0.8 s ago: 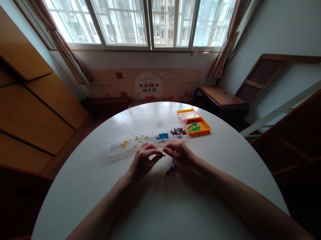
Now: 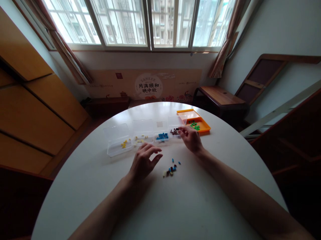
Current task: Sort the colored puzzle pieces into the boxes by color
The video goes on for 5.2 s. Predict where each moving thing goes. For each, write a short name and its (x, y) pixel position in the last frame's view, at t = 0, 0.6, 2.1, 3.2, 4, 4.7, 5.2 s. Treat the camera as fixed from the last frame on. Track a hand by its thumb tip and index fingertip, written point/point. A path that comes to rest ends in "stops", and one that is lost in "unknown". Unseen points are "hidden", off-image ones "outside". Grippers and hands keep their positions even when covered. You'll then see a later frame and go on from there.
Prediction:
cream puzzle piece: (165, 174) hidden (163, 165) (156, 150) hidden hidden hidden
left hand: (161, 154)/(161, 152) (166, 175)/(158, 172) (160, 162)/(160, 165) (157, 149)/(156, 151) (153, 148)/(153, 150) (157, 166)/(158, 165) (162, 160)/(161, 161)
right hand: (179, 131)/(178, 129) (175, 139)/(175, 139) (171, 167)/(170, 163) (165, 155)/(164, 156) (170, 161)/(163, 163) (168, 163)/(162, 165) (166, 159)/(164, 161)

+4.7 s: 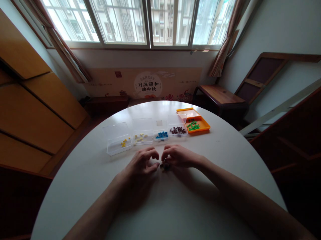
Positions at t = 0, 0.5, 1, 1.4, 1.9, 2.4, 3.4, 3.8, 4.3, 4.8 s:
brown puzzle piece: hidden (162, 157) (171, 134) (180, 129) hidden hidden hidden hidden hidden hidden
left hand: (157, 163)/(158, 162) (161, 157)/(161, 159) (162, 157)/(162, 154) (160, 160)/(166, 159) (163, 160)/(162, 164) (160, 152)/(159, 155) (164, 174)/(158, 167) (163, 166)/(162, 168) (165, 165)/(165, 167) (161, 154)/(161, 155)
right hand: (167, 161)/(162, 163) (165, 156)/(164, 158) (172, 135)/(172, 137) (182, 129)/(180, 129) (170, 142)/(168, 143) (164, 154)/(164, 154) (168, 131)/(167, 131) (170, 143)/(169, 145) (167, 150)/(166, 151) (163, 154)/(163, 156)

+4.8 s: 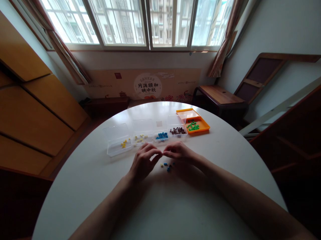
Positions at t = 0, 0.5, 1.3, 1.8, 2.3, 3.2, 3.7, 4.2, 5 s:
brown puzzle piece: (162, 154) (182, 125) hidden hidden hidden hidden hidden hidden hidden
blue puzzle piece: (168, 170) (168, 170) (165, 159) (164, 151) (162, 151) hidden hidden hidden hidden
blue puzzle piece: (166, 165) (166, 165) (166, 165) (166, 165) (166, 165) (167, 164) (161, 153) (164, 133) hidden
left hand: (161, 154)/(161, 156) (165, 160)/(165, 159) (166, 167)/(168, 170) (162, 152)/(162, 152) (162, 153)/(159, 154) (164, 162)/(165, 165) (160, 152)/(159, 154) (159, 158)/(157, 160) (160, 161)/(161, 163)
right hand: (163, 154)/(164, 156) (182, 127)/(181, 125) (172, 139)/(169, 140) (166, 153)/(162, 154) (163, 152)/(161, 153) (169, 140)/(167, 140) (163, 154)/(163, 154) (164, 134)/(163, 133) (170, 159)/(167, 159)

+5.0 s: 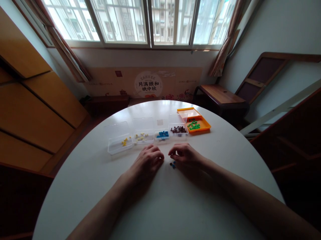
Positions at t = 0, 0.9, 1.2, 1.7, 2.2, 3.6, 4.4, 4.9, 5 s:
brown puzzle piece: (171, 164) (171, 164) (170, 162) (179, 128) hidden hidden hidden hidden hidden
left hand: (161, 159)/(163, 161) (161, 158)/(163, 160) (162, 158)/(162, 161) (158, 157)/(160, 160) (164, 162)/(167, 163) (156, 156)/(156, 159) (124, 145)/(121, 123) (125, 147)/(129, 139) (125, 148)/(130, 140)
right hand: (172, 156)/(169, 157) (174, 166)/(171, 164) (173, 164)/(171, 165) (180, 128)/(179, 128) (175, 162)/(175, 158) (173, 138)/(171, 138) (171, 144)/(168, 144) (156, 140)/(155, 115) (156, 138)/(155, 119)

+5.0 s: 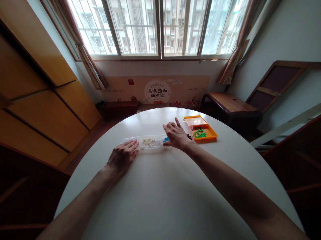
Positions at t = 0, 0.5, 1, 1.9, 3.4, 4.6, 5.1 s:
clear box of yellow pieces: (129, 144) (131, 143) (133, 142) (133, 142) (133, 142) (130, 140) (163, 124)
clear box of cream pieces: (150, 143) (150, 143) (155, 157) (168, 177) (153, 150) (131, 147) (163, 130)
clear box of blue pieces: (166, 141) (168, 141) (170, 140) (170, 140) (170, 140) (168, 140) (188, 151)
clear box of brown pieces: (188, 136) (188, 136) (183, 136) (188, 135) (188, 139) (169, 135) (191, 146)
left hand: (137, 150)/(140, 144) (154, 135)/(148, 120) (158, 148)/(154, 133) (172, 182)/(178, 155) (158, 160)/(162, 152) (133, 150)/(131, 134) (166, 133)/(163, 120)
right hand: (163, 144)/(162, 126) (166, 150)/(166, 137) (182, 141)/(178, 125) (185, 149)/(186, 136) (225, 123)/(219, 121) (167, 144)/(162, 128) (197, 155)/(185, 137)

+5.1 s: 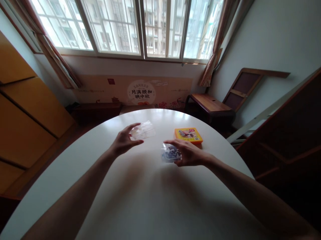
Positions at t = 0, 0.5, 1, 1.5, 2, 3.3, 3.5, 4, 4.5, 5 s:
clear box of yellow pieces: (142, 129) (193, 130) (192, 135) stops
clear box of cream pieces: (144, 135) (193, 136) (192, 139) stops
clear box of blue pieces: (171, 157) (198, 118) (196, 127) (195, 129) stops
clear box of brown pieces: (171, 151) (201, 114) (197, 123) (200, 126) (200, 126) (200, 126) (198, 131) (173, 161) (149, 172) (154, 174)
left hand: (144, 140)/(140, 125) (190, 139)/(187, 120) (133, 153)/(129, 140) outside/(81, 160) outside/(151, 193) (130, 237)/(134, 234) outside (144, 234)/(146, 215) (144, 189)/(144, 168) (139, 181)/(145, 170)
right hand: (177, 162)/(164, 143) (200, 125)/(198, 105) (192, 128)/(195, 111) (212, 177)/(202, 130) (176, 239)/(159, 185) (195, 144)/(210, 124) (190, 147)/(198, 125) (162, 187)/(167, 159) (143, 191)/(143, 161) (145, 192)/(146, 161)

